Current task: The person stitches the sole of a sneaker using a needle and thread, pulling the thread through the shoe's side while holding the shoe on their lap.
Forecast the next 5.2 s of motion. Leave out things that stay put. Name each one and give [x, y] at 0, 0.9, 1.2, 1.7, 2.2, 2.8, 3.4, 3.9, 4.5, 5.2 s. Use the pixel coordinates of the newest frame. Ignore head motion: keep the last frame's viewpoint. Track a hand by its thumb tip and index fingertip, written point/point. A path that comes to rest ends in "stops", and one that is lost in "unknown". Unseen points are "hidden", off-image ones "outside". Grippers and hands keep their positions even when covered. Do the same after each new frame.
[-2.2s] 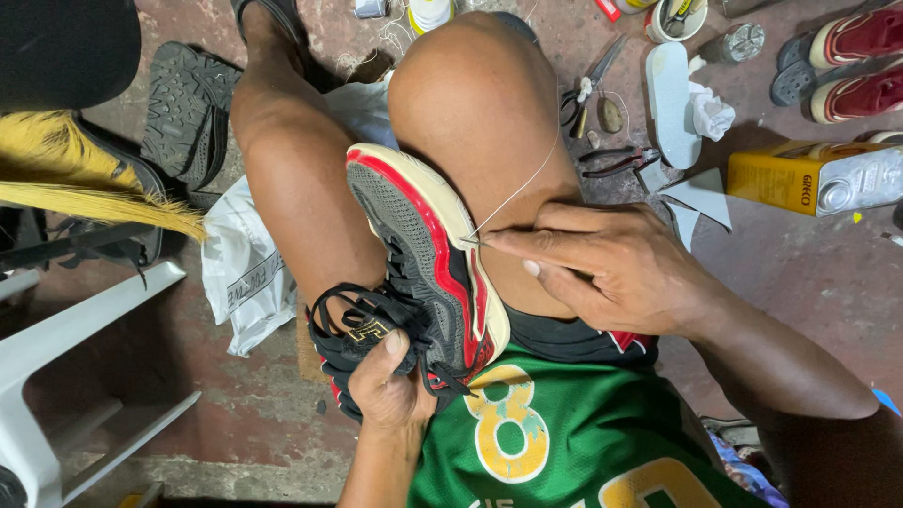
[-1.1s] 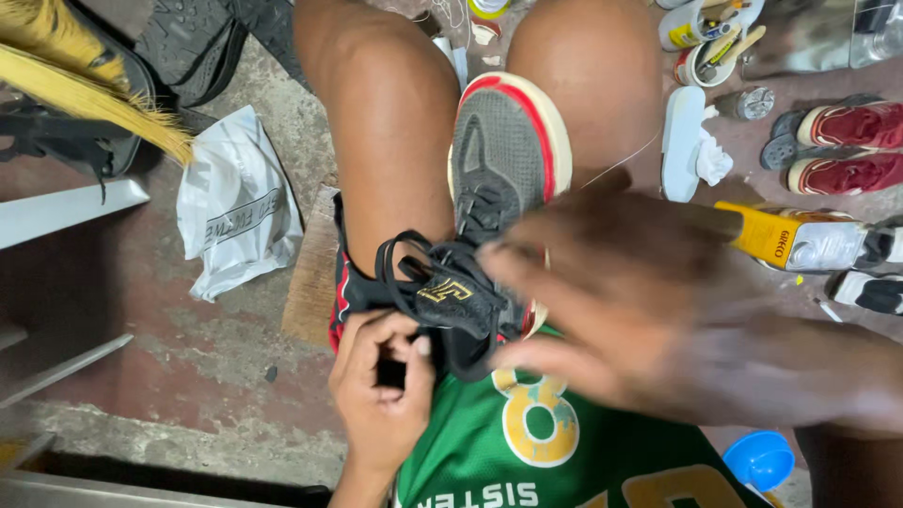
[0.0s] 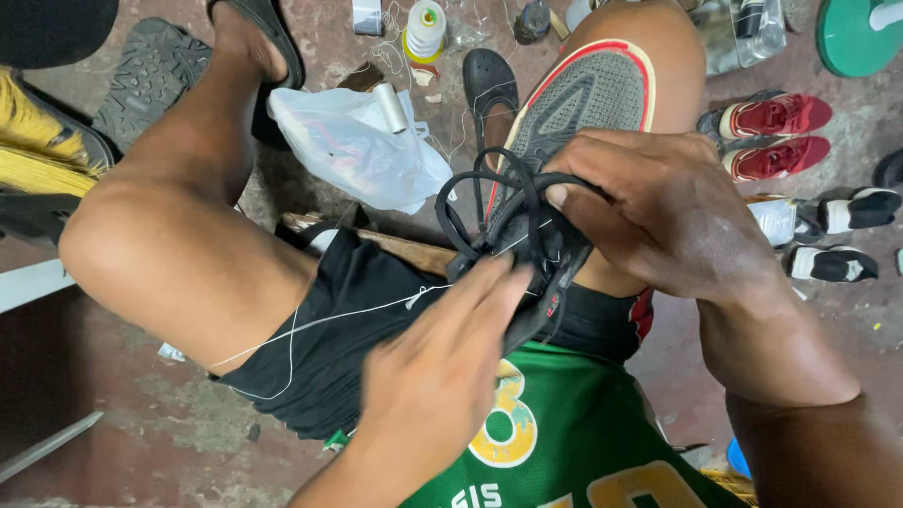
grey, red and black sneaker: [550, 176] [556, 169] [565, 159] [526, 163] [408, 207] [447, 162] [440, 177] [452, 175] [450, 175] [446, 153]
wooden-handled stitching awl: hidden hidden hidden [678, 225] [515, 157] [605, 152] [607, 157] [615, 158] [608, 156] [611, 150]
white thread: [339, 316] [355, 282] [382, 262] [363, 272] [324, 288] [345, 275] [347, 278] [362, 273] [353, 275] [352, 283]
left hand: [475, 338]/[495, 284] [502, 292]/[501, 247] [483, 312]/[474, 305] [457, 276]/[471, 285] [440, 270]/[443, 245] [455, 296]/[470, 296] [453, 326]/[473, 273] [409, 321]/[408, 301] [434, 329]/[423, 308] [458, 288]/[441, 240]
right hand: [558, 193]/[564, 180] [549, 207]/[548, 190] [553, 208]/[552, 191] [513, 260]/[517, 239] [531, 215]/[547, 142] [470, 223]/[460, 202] [461, 219]/[453, 196] [465, 231]/[457, 203] [464, 257]/[453, 218] [450, 212]/[458, 187]

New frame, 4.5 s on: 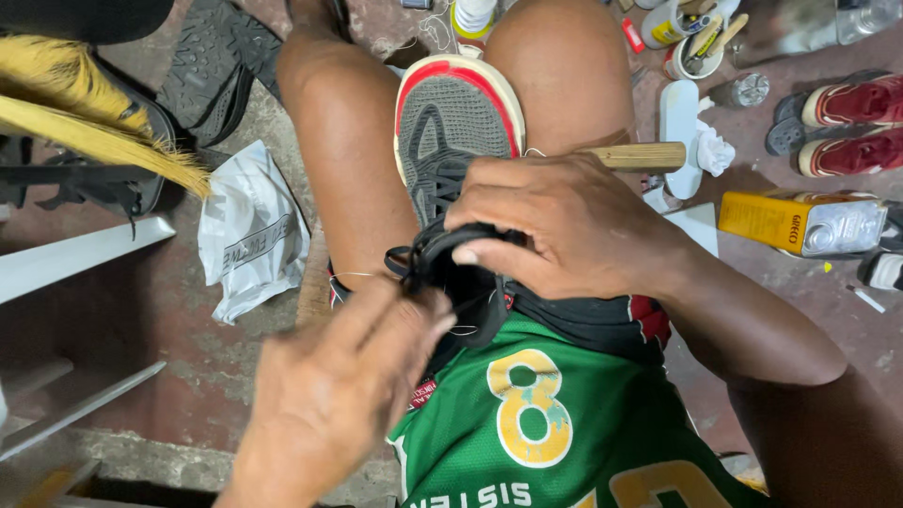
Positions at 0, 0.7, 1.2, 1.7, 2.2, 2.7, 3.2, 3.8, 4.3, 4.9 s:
grey, red and black sneaker: [454, 176] [456, 151] [487, 177] [463, 170] [455, 169] [432, 171] [419, 213] [429, 218] stops
wooden-handled stitching awl: [628, 157] [631, 150] [637, 155] [644, 160] [631, 153] [612, 150] [558, 153] [538, 157] [548, 156] [532, 161]
white thread: [360, 274] [367, 276] [430, 294] [479, 271] [462, 290] [491, 173] [473, 181] [531, 156] [545, 156] [527, 160]
left hand: [435, 332]/[423, 312] [469, 287]/[454, 239] [298, 343]/[298, 330] [470, 294]/[460, 290] [440, 331]/[432, 328] [444, 263]/[450, 252] [405, 250]/[432, 242] [394, 236]/[415, 228] [395, 233]/[412, 226] [402, 236]/[414, 227]
right hand: [467, 261]/[457, 221] [454, 215]/[462, 189] [499, 175]/[516, 154] [468, 229]/[477, 200] [461, 228]/[469, 199] [432, 275]/[437, 248] [570, 182]/[559, 136] [585, 172]/[567, 155] [591, 161]/[558, 156] [576, 167]/[560, 156]

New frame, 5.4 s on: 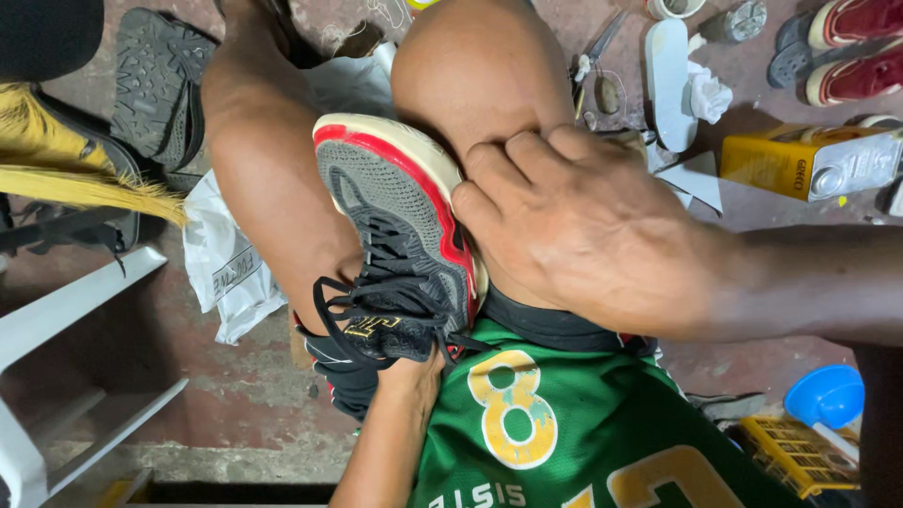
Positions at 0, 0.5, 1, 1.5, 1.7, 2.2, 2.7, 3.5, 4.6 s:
grey, red and black sneaker: [405, 243] [401, 238] [402, 239] [406, 255] [443, 227] stops
wooden-handled stitching awl: [485, 203] [488, 198] [502, 190] [535, 185] [525, 189] [531, 179] [539, 220] [654, 237] hidden
white thread: [471, 208] [469, 204] [472, 205] [489, 196] [485, 197] [503, 184] [488, 205] [472, 218] [532, 141]
left hand: [408, 277]/[414, 266] [414, 277]/[416, 267] [411, 277]/[409, 266] [392, 380]/[398, 354] [325, 382]/[311, 360] [501, 216]/[494, 190] [431, 233]/[417, 198] [456, 231]/[433, 152] [533, 260]/[436, 135]
right hand: [516, 236]/[489, 196] [496, 216]/[530, 187] [485, 217]/[550, 171] [537, 199]/[597, 169] [526, 209]/[586, 183] [528, 214]/[569, 184] [532, 225]/[538, 202] [561, 234]/[587, 214] [627, 167]/[614, 119]

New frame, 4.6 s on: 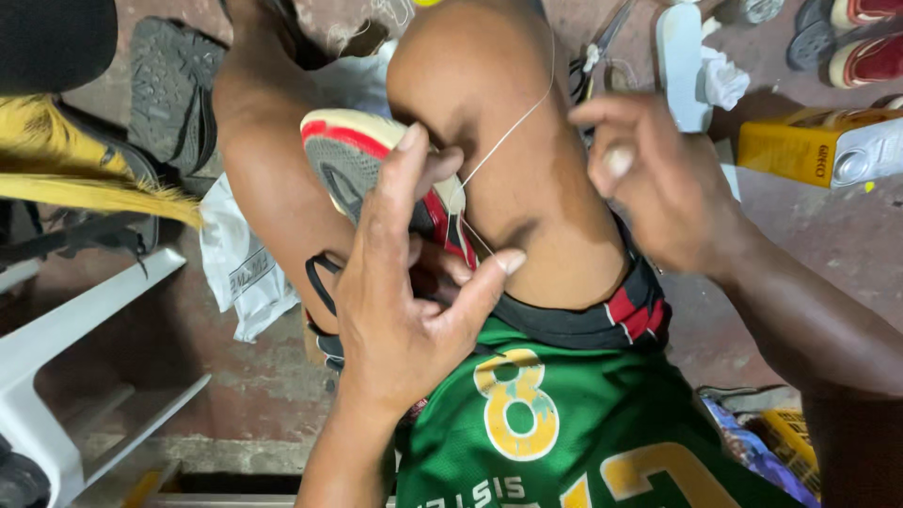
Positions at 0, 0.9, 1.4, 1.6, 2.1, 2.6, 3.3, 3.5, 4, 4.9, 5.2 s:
grey, red and black sneaker: [395, 219] [392, 266] [398, 258] [395, 262] [400, 244] [401, 240] [392, 225] [399, 236] [404, 246] [393, 227] [410, 233]
wooden-handled stitching awl: hidden [542, 175] [522, 182] [511, 190] [514, 190] [505, 194] [478, 205] [488, 206] [495, 207] [485, 202] [481, 179]
white thread: [501, 141] [489, 171] [380, 362] [379, 373] [479, 170] [481, 178] [526, 106] [531, 101] [487, 148] [449, 185] [455, 195]
left hand: [512, 257]/[402, 139] [391, 338]/[375, 345] [355, 380]/[352, 422] [341, 389]/[343, 421] [437, 357]/[429, 340] [431, 309]/[436, 307] [419, 303]/[420, 314] [420, 313]/[421, 331] [408, 360]/[410, 382] [422, 306]/[426, 294] [417, 307]/[419, 288]
right hand: [614, 161]/[601, 114] [468, 223]/[484, 130] [450, 226]/[458, 134] [444, 227]/[459, 141] [445, 225]/[457, 135] [441, 236]/[449, 143] [432, 256]/[442, 125] [429, 246]/[445, 139] [434, 252]/[448, 147] [439, 255]/[427, 134] [459, 221]/[431, 141]

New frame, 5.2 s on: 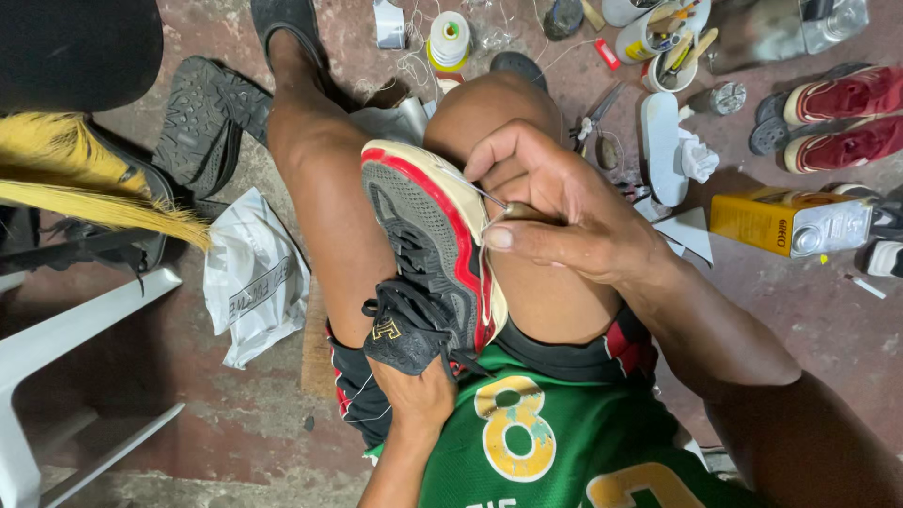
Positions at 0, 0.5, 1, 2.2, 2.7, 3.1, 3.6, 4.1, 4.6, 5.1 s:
grey, red and black sneaker: [430, 257] [426, 253] [422, 258] [422, 261] [434, 264] [429, 270] [425, 262] [441, 274] stops
wooden-handled stitching awl: [514, 210] [566, 231] [508, 234] [464, 229] [456, 212] [535, 180] [706, 122] [584, 239] [503, 231] [495, 234]
white thread: [488, 223] [500, 195] [557, 175] [516, 148] [517, 149] [480, 224] [569, 178] [538, 189] stops
left hand: [429, 326]/[431, 309] [427, 326]/[425, 306] [404, 326]/[405, 338] [444, 330]/[440, 316] [441, 353]/[439, 330] [436, 329]/[417, 301] [425, 328]/[412, 303] [421, 323]/[423, 281] [422, 324]/[425, 284] [424, 329]/[429, 289]
right hand: [493, 244]/[472, 176] [544, 288]/[528, 143] [480, 255]/[505, 239] [410, 224]/[435, 224] [411, 194]/[438, 203] [487, 175]/[497, 187] [673, 110]/[661, 135] [564, 254]/[541, 208] [540, 268]/[499, 224] [537, 269]/[497, 226]

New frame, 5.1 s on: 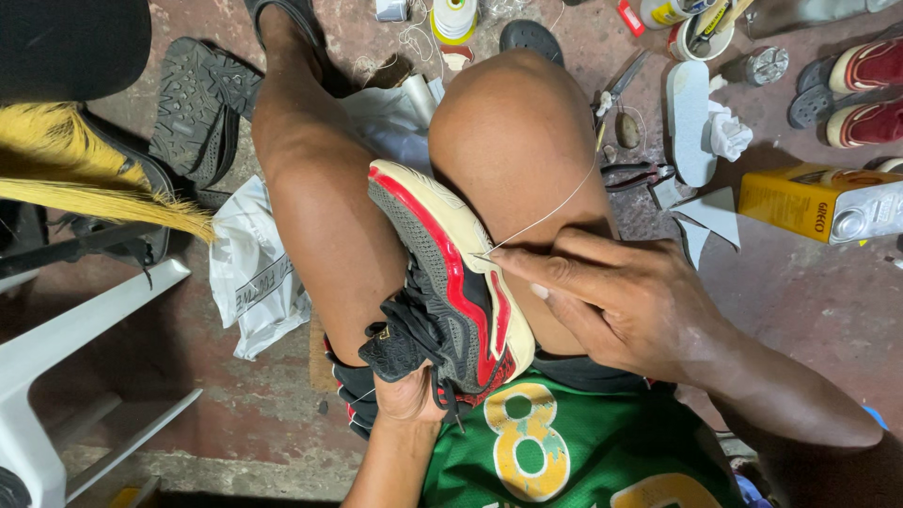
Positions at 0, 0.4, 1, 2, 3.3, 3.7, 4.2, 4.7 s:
grey, red and black sneaker: [446, 285] [448, 284] [450, 277] [461, 267] [418, 255] [410, 296] [412, 298] [433, 295]
wooden-handled stitching awl: [501, 262] [498, 261] [483, 243] [470, 243] [506, 281] [529, 292] [530, 298] [544, 271]
white thread: [547, 213] [547, 213] [547, 213] hidden [538, 208] [415, 365] [425, 335] [353, 364]
left hand: [427, 340]/[432, 296] [428, 343]/[431, 301] [441, 349]/[435, 310] [455, 337]/[451, 317] [412, 384]/[428, 358] [371, 413]/[392, 407] [426, 375]/[420, 362] [342, 366]/[336, 364]
right hand: [546, 295]/[503, 252] [549, 293]/[503, 250] [577, 314]/[517, 245] [545, 271]/[501, 247] [377, 435]/[341, 356] [408, 340]/[395, 314] [390, 340]/[394, 316] [414, 340]/[395, 314]

